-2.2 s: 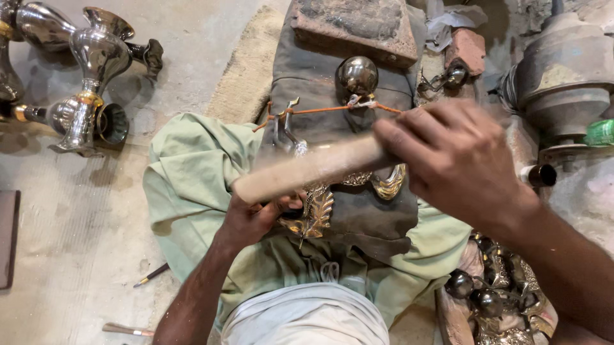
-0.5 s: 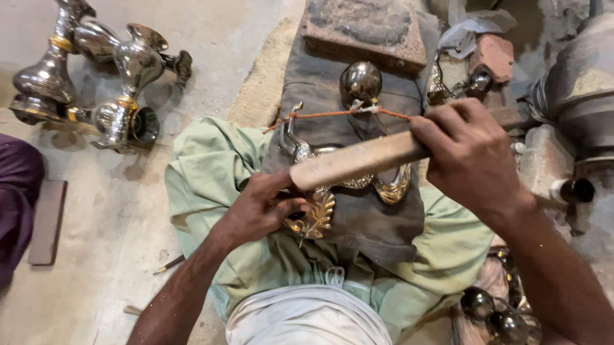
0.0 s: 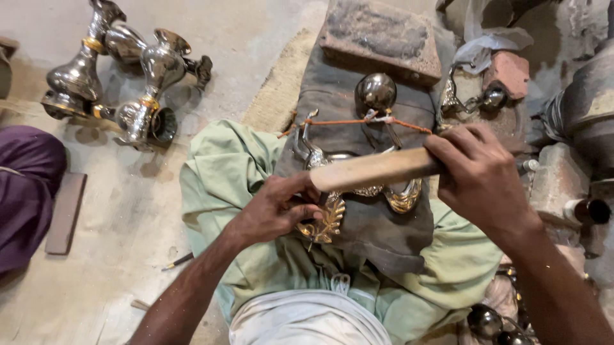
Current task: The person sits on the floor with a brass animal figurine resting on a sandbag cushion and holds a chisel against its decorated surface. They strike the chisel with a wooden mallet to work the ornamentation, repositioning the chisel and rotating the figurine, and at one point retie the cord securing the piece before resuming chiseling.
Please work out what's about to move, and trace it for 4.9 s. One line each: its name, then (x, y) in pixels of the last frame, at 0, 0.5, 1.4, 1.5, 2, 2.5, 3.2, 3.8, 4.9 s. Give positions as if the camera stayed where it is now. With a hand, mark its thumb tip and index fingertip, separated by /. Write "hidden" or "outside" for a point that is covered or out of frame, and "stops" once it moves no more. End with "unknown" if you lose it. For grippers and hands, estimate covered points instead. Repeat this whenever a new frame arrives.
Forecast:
wooden mallet stick: (403, 164) (419, 145) (362, 174) (358, 161) (353, 183) (352, 162) (343, 169) (331, 141) (330, 159)
small dark steel chisel: (310, 179) (294, 165) (310, 187) (312, 189) (308, 189) (304, 189) (299, 187) stops
left hand: (319, 208)/(321, 191) (306, 194)/(303, 158) (307, 202)/(312, 189) (303, 202)/(314, 184) (299, 201)/(308, 190) (299, 200)/(305, 187) (297, 196)/(302, 181) (297, 196)/(301, 179) (298, 192)/(294, 163)
right hand: (445, 176)/(430, 143) (384, 205)/(394, 171) (413, 220)/(406, 164) (418, 216)/(409, 158) (408, 226)/(395, 175) (415, 213)/(410, 159) (409, 216)/(395, 166) (405, 193)/(393, 142) (395, 195)/(372, 148)

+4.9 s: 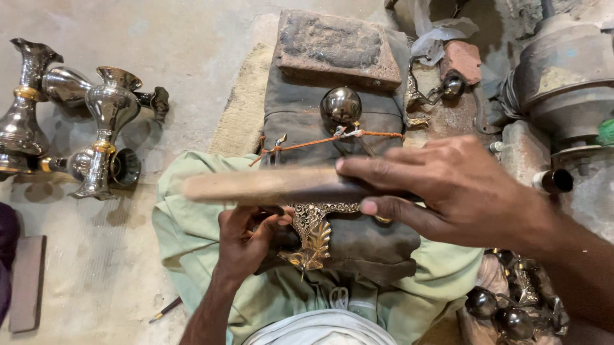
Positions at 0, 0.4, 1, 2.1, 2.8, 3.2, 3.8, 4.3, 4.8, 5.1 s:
wooden mallet stick: (302, 185) (261, 172) (243, 185) (247, 191) (303, 131) (452, 182) hidden hidden hidden hidden
small dark steel chisel: (275, 211) (268, 207) (260, 209) hidden (228, 211) (227, 176) (227, 126) (259, 119) (258, 115) (228, 67)
orange cord: (332, 139) (332, 139) (332, 139) (332, 139) (332, 139) (332, 139) (332, 139) (333, 119) (335, 124) (322, 112)
left hand: (277, 216)/(268, 188) (277, 214)/(272, 196) (276, 214)/(271, 200) (282, 207)/(281, 190) (258, 230)/(236, 208) (308, 305)/(319, 296) (245, 150)/(252, 128) (280, 140)/(282, 128) (277, 134)/(278, 125) (254, 58)/(255, 60)
right hand: (372, 211)/(342, 167) (355, 203)/(327, 159) (323, 212)/(284, 163) (297, 211)/(267, 164) (382, 183)/(378, 132) (451, 229)/(458, 216) (398, 174)/(405, 159) (433, 63)/(427, 61) (413, 110)/(417, 103) (392, 120)/(389, 109)

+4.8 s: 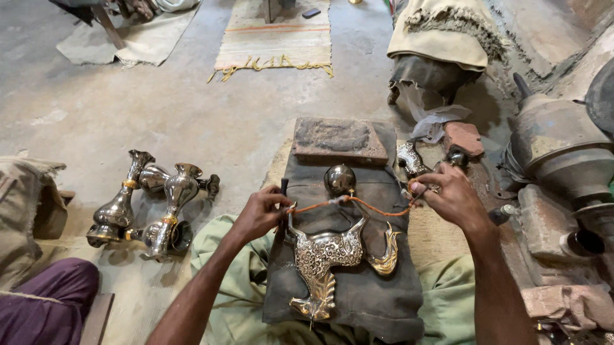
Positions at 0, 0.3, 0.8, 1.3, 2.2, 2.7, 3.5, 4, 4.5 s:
small dark steel chisel: (283, 194) (262, 162) (271, 168) (243, 169) (262, 159) (267, 172) (275, 190) (262, 215) hidden
engraved brass horse figurine on a ball: (328, 250) (328, 250) (328, 250) (328, 250) (314, 229) (328, 240) stops
orange cord: (347, 198) (334, 190) (328, 184) (321, 151) (331, 163) (344, 156) (346, 200) (342, 196) (340, 203)
left hand: (297, 207)/(299, 201) (280, 155)/(281, 156) (293, 174)/(288, 171) (266, 151)/(258, 155) (280, 152)/(281, 152) (325, 144)/(323, 144) (290, 200)/(293, 191) (262, 224)/(274, 220) (287, 195)/(292, 196)
right hand: (409, 184)/(414, 178) (392, 193)/(390, 184) (378, 164)/(373, 152) (401, 125)/(396, 117) (353, 204)/(361, 196) (366, 196)/(368, 167) (426, 205)/(421, 186) (397, 219)/(406, 229) (387, 198)/(378, 185)

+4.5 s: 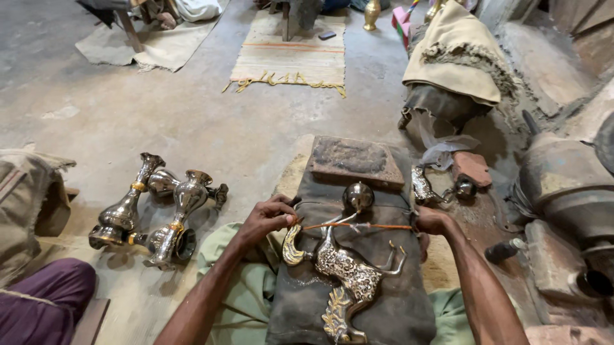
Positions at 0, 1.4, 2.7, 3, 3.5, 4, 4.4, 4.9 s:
wooden mallet stick: hidden hidden (508, 321) (434, 310) (534, 327) (438, 313) (533, 315) (439, 310)
small dark steel chisel: hidden (275, 208) (389, 298) (388, 304) (392, 306) (384, 301) (392, 305) (379, 299)
left hand: (304, 213)/(308, 214) (276, 219)/(279, 204) (362, 302)/(398, 285) (362, 309)/(397, 297) (368, 312)/(402, 297) (368, 311)/(397, 297) (367, 313)/(403, 299) (365, 312)/(401, 293)
right hand: (398, 223)/(388, 210) (417, 334)/(414, 319) (450, 343)/(463, 341) (449, 338)/(460, 326) (448, 331)/(457, 321) (450, 331)/(456, 317) (447, 325)/(457, 325) (448, 320)/(454, 310)

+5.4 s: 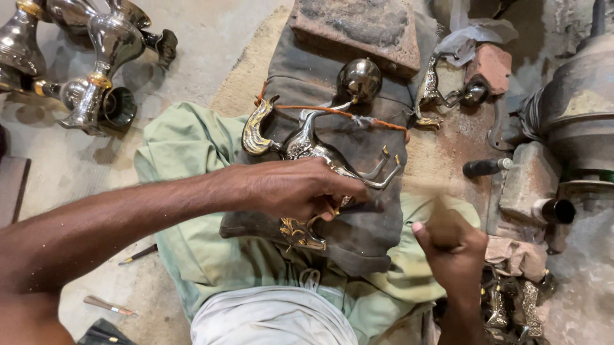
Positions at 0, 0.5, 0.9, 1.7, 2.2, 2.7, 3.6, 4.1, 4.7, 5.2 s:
wooden mallet stick: (443, 216) (520, 211) (494, 188) (449, 179) (381, 192) (389, 185) (455, 132) (346, 164) (325, 156) (316, 136)
small dark steel chisel: (353, 202) (357, 205) (354, 204) (350, 203) (345, 205) (343, 202) (289, 136) (288, 181) (296, 173) (300, 166)
left hand: (328, 214)/(366, 203) (327, 215)/(367, 198) (323, 213)/(361, 196) (310, 207)/(358, 191) (312, 215)/(350, 192) (314, 217)/(349, 190) (301, 169)/(300, 130) (306, 178)/(305, 164) (303, 175)/(305, 159) (304, 174)/(305, 164)
right hand: (416, 225)/(427, 223) (415, 224)/(428, 221) (418, 228)/(435, 222) (409, 221)/(418, 218) (400, 222)/(410, 211) (407, 218)/(418, 209) (434, 214)/(450, 189) (421, 225)/(432, 164) (398, 221)/(383, 150) (390, 208)/(382, 143)

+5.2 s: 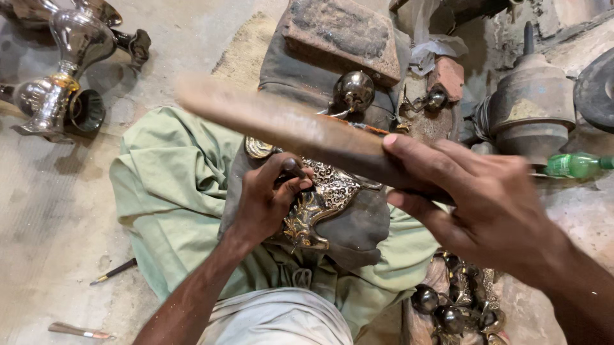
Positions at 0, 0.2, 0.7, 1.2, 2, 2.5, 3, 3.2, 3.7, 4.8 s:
wooden mallet stick: (321, 141) (331, 155) (342, 148) (350, 137) (380, 99) (385, 101) (376, 120) (382, 111) (360, 147) (393, 150)
small dark steel chisel: (292, 170) (294, 170) (300, 164) (306, 159) (316, 163) (317, 161) (319, 158) (321, 160) (326, 170) (330, 169)
left hand: (296, 177)/(297, 167) (297, 176)/(302, 162) (304, 176)/(307, 165) (307, 176)/(309, 158) (310, 179)/(318, 148) (309, 178)/(319, 147) (309, 179)/(319, 151) (317, 182)/(322, 153) (311, 184)/(328, 148) (324, 190)/(332, 156)
right hand: (391, 204)/(383, 147) (397, 206)/(387, 150) (403, 198)/(397, 142) (405, 188)/(403, 134) (415, 186)/(413, 142) (419, 182)/(421, 134) (415, 187)/(411, 140) (418, 188)/(414, 141) (421, 189)/(420, 138) (422, 191)/(418, 136)

